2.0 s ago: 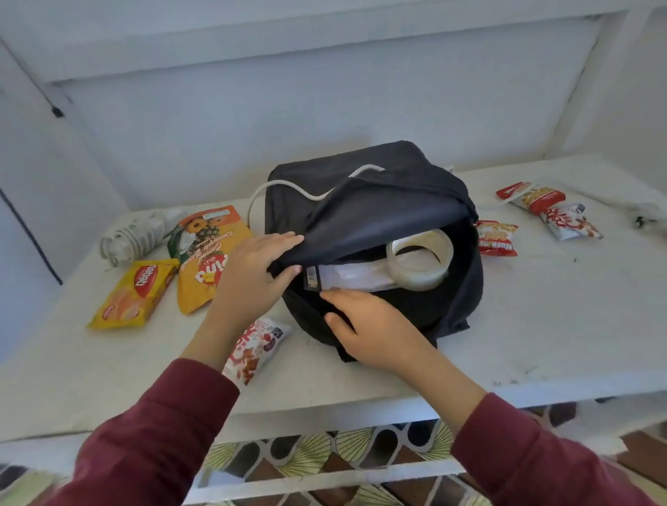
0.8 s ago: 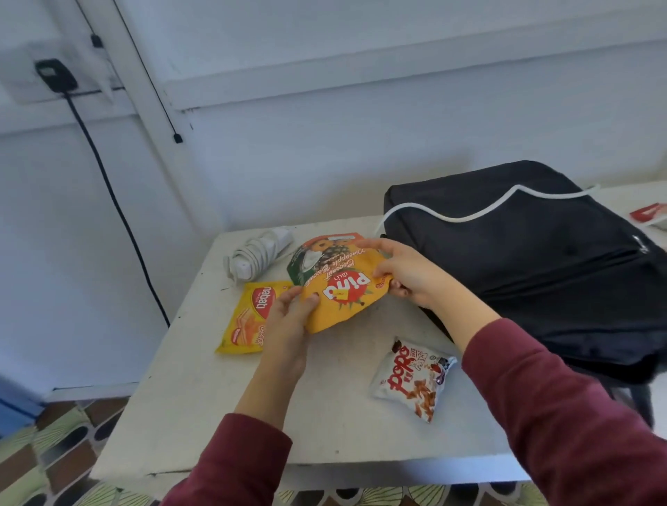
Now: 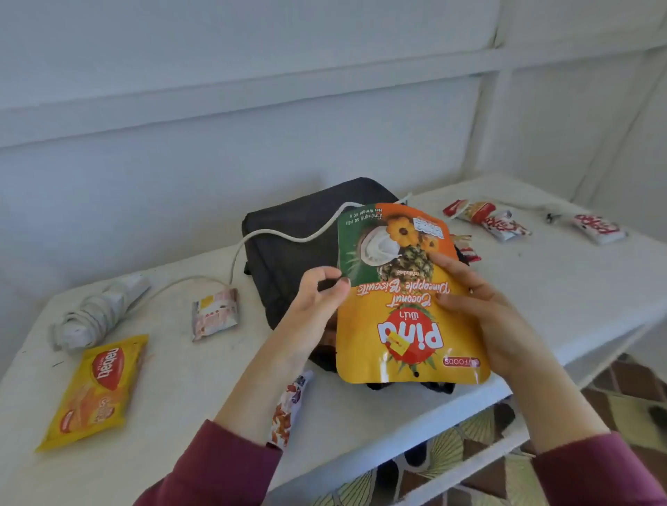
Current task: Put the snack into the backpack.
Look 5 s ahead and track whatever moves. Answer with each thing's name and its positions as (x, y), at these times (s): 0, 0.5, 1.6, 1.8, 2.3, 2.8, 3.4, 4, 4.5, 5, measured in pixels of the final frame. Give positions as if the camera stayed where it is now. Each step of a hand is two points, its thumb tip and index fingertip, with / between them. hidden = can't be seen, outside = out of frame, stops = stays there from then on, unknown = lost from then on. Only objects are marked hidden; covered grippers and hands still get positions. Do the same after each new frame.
black backpack: (318, 245) (355, 269) (359, 266) (360, 266) (359, 271) (361, 271) (361, 271) (358, 271) (356, 277) (354, 286)
yellow Pina biscuit pouch: (406, 294) (500, 318) (372, 291) (350, 284) (336, 278) (327, 259) (322, 254) (319, 255) (328, 259) hidden
left hand: (348, 277)/(349, 274) (354, 311)/(369, 301) (309, 220)/(342, 199) (309, 226)/(343, 203) (308, 230)/(340, 206) (311, 231)/(340, 208) (311, 227)/(340, 204) (311, 234)/(340, 210) (317, 252)/(310, 192) (330, 299)/(339, 288)
right hand: (435, 301)/(424, 261) (532, 330)/(517, 290) (391, 277)/(380, 249) (364, 266)/(353, 240) (360, 271)/(348, 251) (363, 255)/(359, 240) (334, 268)/(329, 250) (330, 266)/(330, 244) (342, 283)/(333, 268) (397, 254)/(392, 223)

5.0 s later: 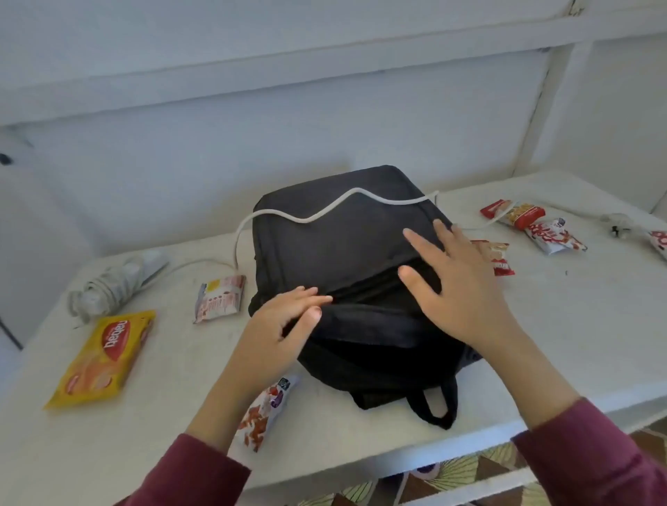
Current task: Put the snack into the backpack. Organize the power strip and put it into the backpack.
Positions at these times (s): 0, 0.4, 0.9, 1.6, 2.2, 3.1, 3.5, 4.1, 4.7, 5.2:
black backpack: (365, 287) (215, 234) stops
white power strip with cord: (117, 286) (117, 286) (117, 286) (120, 281) (114, 283) (122, 281) (110, 270) (72, 231) (76, 263) (108, 285)
left hand: (321, 305)/(334, 293) (320, 359)/(325, 328) (102, 324)/(105, 304) (95, 302)/(87, 271) (72, 290)/(60, 273) (121, 309)/(108, 258) (122, 290)/(101, 234) (67, 256)/(39, 210) (104, 293)/(68, 257) (139, 309)/(114, 280)
right hand: (402, 264)/(404, 226) (386, 313)/(394, 252) (211, 245)/(204, 228) (147, 276)/(145, 242) (131, 285)/(132, 250) (128, 287)/(121, 252) (112, 278)/(107, 241) (140, 221)/(143, 232) (83, 272)/(107, 282) (95, 303)/(112, 313)

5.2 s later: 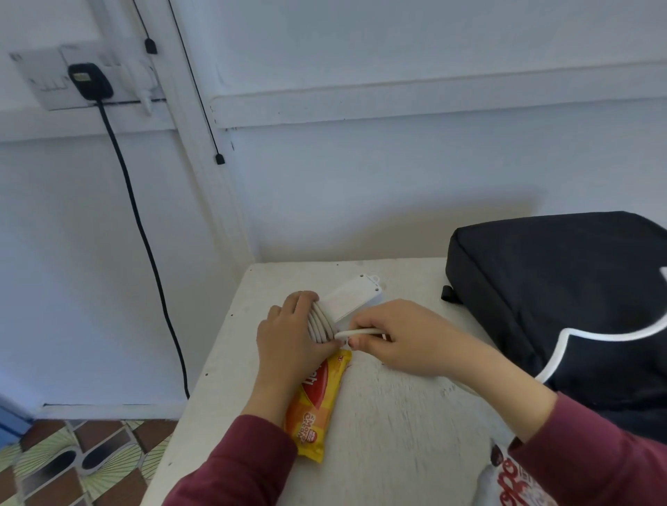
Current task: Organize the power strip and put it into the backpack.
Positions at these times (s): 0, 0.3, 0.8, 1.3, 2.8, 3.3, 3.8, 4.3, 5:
white power strip with cord: (331, 311) (332, 311) (347, 312) (385, 314) (557, 330) (569, 245) (655, 263) outside outside
left hand: (344, 340)/(317, 301) (346, 337)/(319, 300) (356, 336)/(335, 269) (384, 342)/(367, 290) (545, 353)/(542, 285) (601, 274)/(542, 226) (626, 303)/(584, 245) outside/(625, 261) outside
right hand: (344, 337)/(363, 353) (348, 344)/(375, 362) (364, 272)/(356, 278) (377, 275)/(372, 286) (562, 287)/(584, 269) (615, 335)/(612, 331) outside outside outside

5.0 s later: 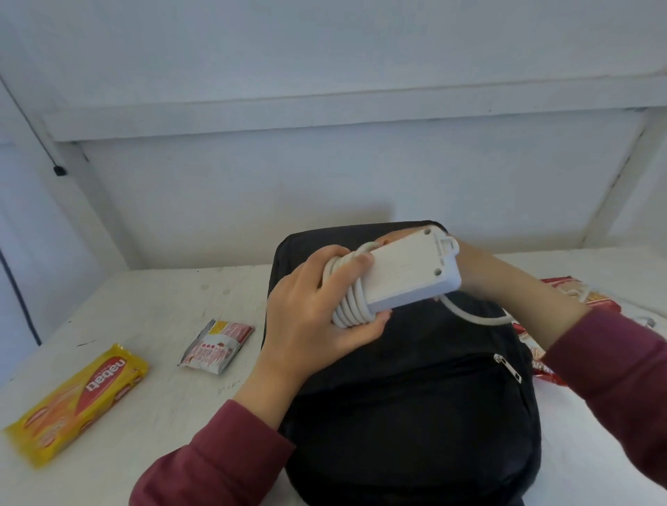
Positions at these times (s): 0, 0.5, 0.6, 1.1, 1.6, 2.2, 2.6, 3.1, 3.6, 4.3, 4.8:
white power strip with cord: (384, 280) (365, 259) (374, 262) (381, 264) (392, 283) (371, 267) (359, 246) (366, 254) (362, 265) (349, 240) (361, 237)
left hand: (387, 302)/(361, 250) (377, 288)/(343, 245) (381, 292)/(351, 248) (388, 286)/(361, 251) (391, 302)/(370, 248) (382, 286)/(350, 249) (372, 271)/(336, 235) (376, 273)/(347, 243) (373, 284)/(338, 237) (364, 259)/(327, 226) (369, 258)/(341, 227)
right hand: (385, 268)/(408, 295) (404, 292)/(434, 307) (399, 300)/(421, 306) (401, 326)/(410, 319) (390, 244)/(421, 225) (403, 259)/(399, 273) (399, 286)/(423, 297) (378, 284)/(396, 287) (351, 219)/(377, 218) (377, 255)/(377, 261) (404, 278)/(423, 287)

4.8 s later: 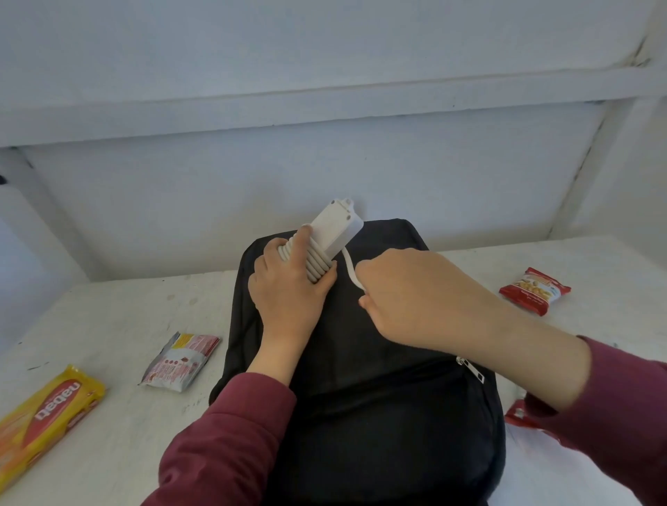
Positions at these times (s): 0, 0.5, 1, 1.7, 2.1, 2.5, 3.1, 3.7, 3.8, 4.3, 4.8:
white power strip with cord: (321, 243) (328, 251) (325, 264) (345, 267) (326, 219) (349, 234) (374, 276) (362, 267) (357, 258) (358, 253) (381, 295)
left hand: (334, 263)/(303, 232) (352, 267)/(306, 237) (339, 280)/(319, 238) (356, 284)/(331, 238) (348, 235)/(307, 197) (363, 253)/(333, 212) (388, 292)/(363, 247) (380, 287)/(330, 226) (379, 278)/(326, 223) (369, 222)/(339, 205) (381, 257)/(386, 237)
right hand: (364, 286)/(381, 296) (343, 313)/(345, 306) (343, 238)/(343, 251) (364, 242)/(356, 256) (387, 276)/(387, 281) (438, 317)/(438, 303) (378, 232)/(382, 237) (393, 240)/(377, 242) (392, 244)/(377, 248) (348, 291)/(387, 198) (353, 325)/(405, 219)

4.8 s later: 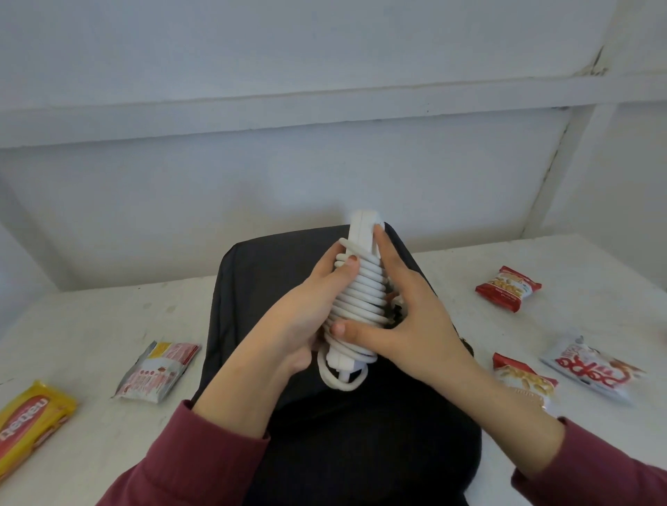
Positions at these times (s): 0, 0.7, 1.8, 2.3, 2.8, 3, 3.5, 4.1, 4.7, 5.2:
black backpack: (333, 381) (333, 381) (247, 373) (245, 372) (253, 361) (234, 368) (234, 371) (246, 367) (245, 373) (244, 378)
white power strip with cord: (357, 297) (370, 381) outside outside (328, 488) (283, 483) (300, 419) (279, 415) (278, 417) hidden
left hand: (357, 260)/(362, 240) (370, 328)/(378, 320) outside/(340, 470) (253, 322)/(293, 329) (267, 387)/(291, 352) (260, 360)/(283, 330) (245, 360)/(288, 342) (257, 367)/(283, 339) (261, 388)/(254, 283) outside/(299, 482)
right hand: (330, 328)/(379, 222) (359, 373)/(421, 321) outside/(494, 489) outside/(455, 478) (328, 474)/(394, 422) (276, 456)/(324, 399) (287, 377)/(333, 356) (226, 465)/(321, 392) (236, 456)/(361, 408) outside

